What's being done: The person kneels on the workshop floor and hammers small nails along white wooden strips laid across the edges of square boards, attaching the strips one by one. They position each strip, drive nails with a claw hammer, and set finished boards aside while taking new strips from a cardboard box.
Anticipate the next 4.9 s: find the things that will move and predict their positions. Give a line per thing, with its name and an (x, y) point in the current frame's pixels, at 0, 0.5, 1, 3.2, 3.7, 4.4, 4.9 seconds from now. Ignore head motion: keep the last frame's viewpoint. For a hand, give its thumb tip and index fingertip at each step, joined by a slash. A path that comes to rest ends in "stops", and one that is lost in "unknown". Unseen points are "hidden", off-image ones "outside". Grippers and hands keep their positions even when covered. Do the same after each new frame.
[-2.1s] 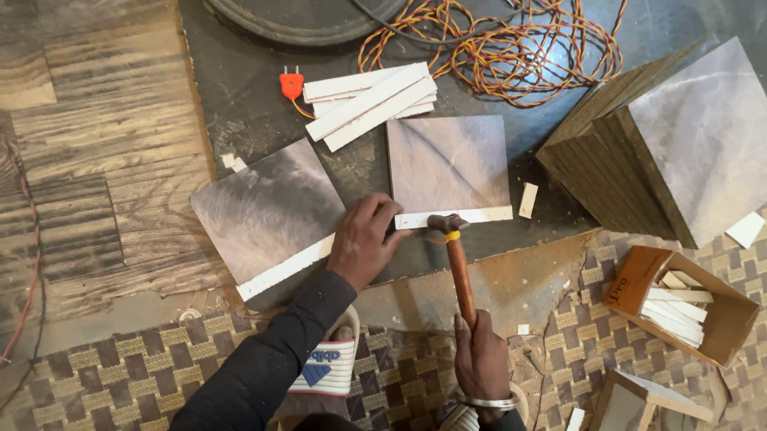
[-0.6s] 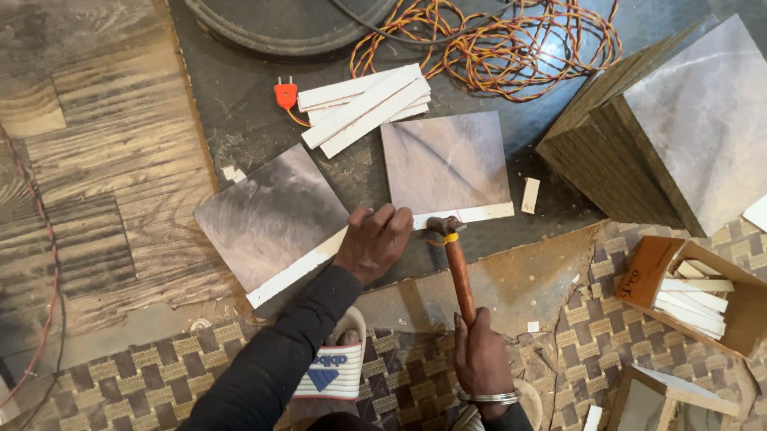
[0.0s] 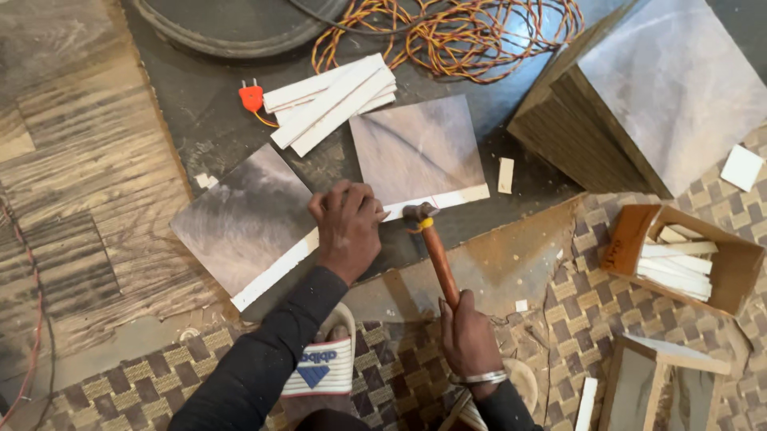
hammer with wooden handle: (436, 254) (497, 290) (509, 292) (520, 275) stops
square marbled board with white edge strip: (418, 154) (426, 152) (432, 144) hidden (393, 149) (423, 140) (427, 143)
small white square piece: hidden hidden hidden outside outside (756, 253) (452, 206)
left hand: (381, 212)/(376, 211) (383, 197)/(375, 198) (381, 172)/(372, 173) unknown
right hand: (442, 302)/(458, 302) (485, 336)/(479, 347) (490, 335)/(498, 346) outside outside (766, 252)/(759, 255) (479, 214)/(484, 223)

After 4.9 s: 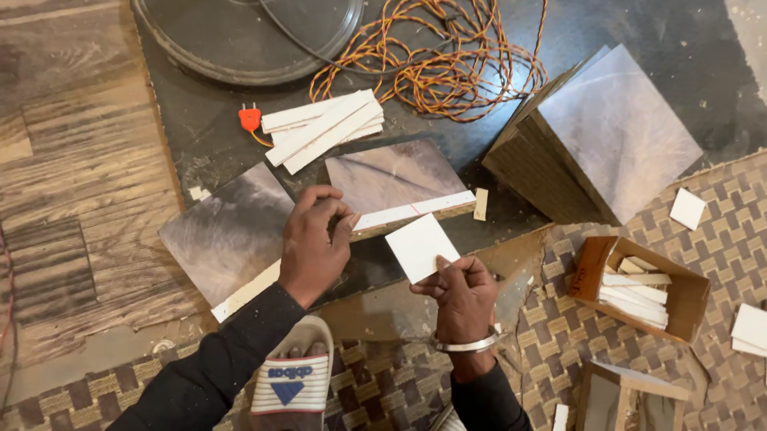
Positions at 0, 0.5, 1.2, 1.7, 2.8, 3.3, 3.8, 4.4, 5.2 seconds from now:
hammer with wooden handle: (485, 319) (485, 319) (485, 319) (485, 319) (485, 319) (485, 319) (462, 325) (424, 301) (370, 309)
square marbled board with white edge strip: (398, 187) (397, 189) (395, 187) (390, 185) (354, 199) (382, 195) (382, 195) (384, 193) (389, 190)
small white square piece: (422, 248) (419, 247) (414, 247) (409, 250) (735, 341) stops
left hand: (353, 215)/(346, 217) (349, 219)/(343, 221) (350, 223)/(344, 224) (348, 228)/(341, 229) (336, 249)/(328, 238) (355, 270)/(344, 239) (348, 267)/(340, 248) (347, 267)/(342, 244) (344, 268)/(345, 241)
right hand: (446, 258)/(451, 266) (443, 260)/(447, 270) (437, 259)/(441, 272) (431, 260)/(436, 272) outside (535, 330)/(547, 321) (455, 355)/(454, 332) (408, 333)/(411, 300) (386, 345)/(386, 308)

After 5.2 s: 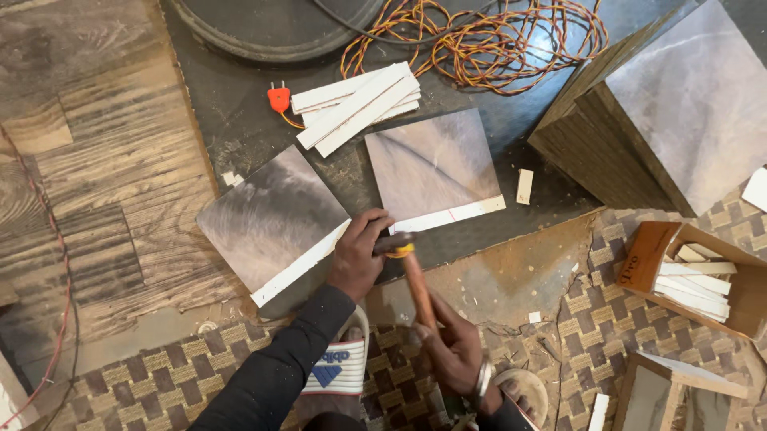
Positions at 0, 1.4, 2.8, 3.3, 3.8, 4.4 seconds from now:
hammer with wooden handle: (416, 287) (469, 256) (455, 259) stops
left hand: (388, 247)/(390, 221) (386, 224)/(402, 222) (398, 225)/(393, 223) (398, 246)/(391, 233) (395, 242)/(393, 237) (391, 239)/(394, 228)
right hand: (431, 321)/(430, 286) (465, 296)/(485, 267) (458, 297)/(474, 270) (455, 293)/(472, 272) stops

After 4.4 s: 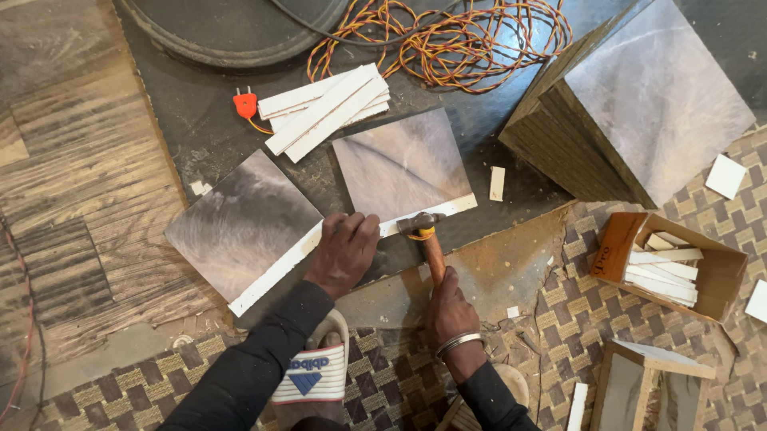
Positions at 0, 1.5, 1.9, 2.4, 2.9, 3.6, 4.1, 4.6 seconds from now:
hammer with wooden handle: (433, 256) (443, 273) (441, 278) (442, 285) (441, 286) (440, 297) (444, 292) (422, 282)
left hand: (372, 237)/(374, 226) (344, 264)/(348, 256) (342, 264)/(341, 263) (354, 269)/(361, 257) (365, 273)/(376, 258) (364, 266)/(364, 251) (376, 243)/(373, 239) (376, 241)/(372, 237)
right hand: (435, 291)/(451, 271) (435, 303)/(445, 281) (434, 310)/(445, 288) (432, 317)/(443, 296) (430, 316)/(441, 296) (436, 332)/(422, 320) (439, 340)/(429, 338) (429, 328)/(438, 316)

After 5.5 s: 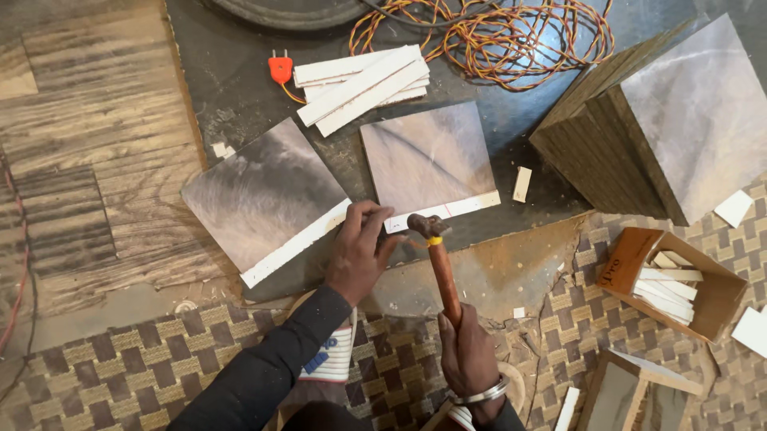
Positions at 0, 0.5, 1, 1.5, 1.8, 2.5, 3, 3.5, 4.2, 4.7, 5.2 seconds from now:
hammer with wooden handle: (441, 271) (444, 279) (432, 266) (450, 269) (438, 258) (429, 264) (447, 267) (453, 287) (473, 279) (500, 315) (520, 365)
square marbled board with white edge strip: (429, 164) (429, 164) (429, 164) (430, 164) (430, 164) (431, 163) (430, 164) (430, 164) (432, 163) (439, 169) (453, 227)
left hand: (398, 234)/(388, 213) (388, 236)/(386, 214) (389, 235)/(385, 214) (389, 233)/(384, 214) (388, 236)/(386, 216) (391, 233)/(386, 214) (389, 233)/(384, 216) (388, 233)/(384, 214) (391, 235)/(386, 214) (398, 235)/(390, 218) (403, 272)/(395, 256)
right hand: (443, 320)/(452, 313) (443, 318)/(451, 313) (442, 312)/(454, 308) (445, 309)/(453, 308) (444, 310)/(456, 307) (438, 310)/(443, 311) (444, 310)/(454, 306) (442, 309)/(450, 306) (469, 318)/(479, 319) (503, 345)/(514, 331) (487, 244)/(517, 207)

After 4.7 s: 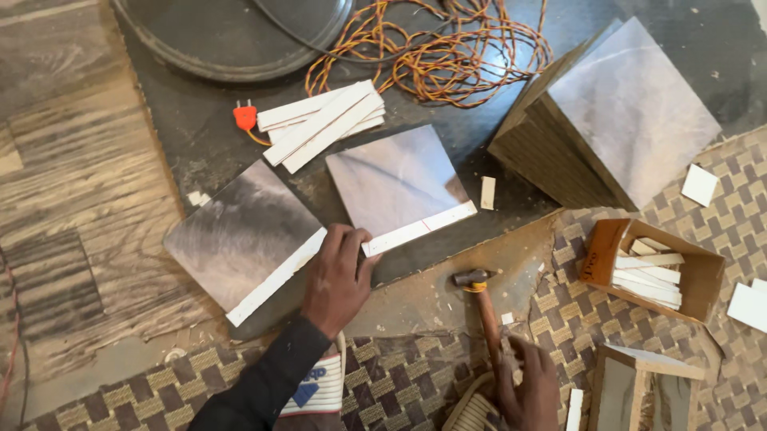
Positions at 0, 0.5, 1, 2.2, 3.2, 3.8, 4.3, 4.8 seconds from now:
hammer with wooden handle: (488, 323) (508, 370) (508, 370) (508, 370) (501, 333) (529, 361) stops
square marbled board with white edge strip: (400, 189) (417, 242) (367, 277) (217, 248) (189, 240) stops
square marbled board: (634, 111) (634, 111) (634, 111) (634, 111) (634, 111) (634, 111) (634, 111) (630, 140)
left hand: (375, 257)/(365, 241) (379, 292)/(370, 277) (298, 272)/(280, 225) (154, 247)/(163, 242) (303, 167)/(288, 128) (293, 158)/(291, 140) (295, 163)/(293, 151) (281, 175)/(280, 165)
right hand: (498, 354)/(508, 339) (461, 255)/(482, 216) (409, 302)/(422, 271) (305, 313)/(299, 230) (490, 349)/(506, 336) (636, 282)/(655, 266) (643, 239)/(685, 222) (645, 209)/(666, 200)

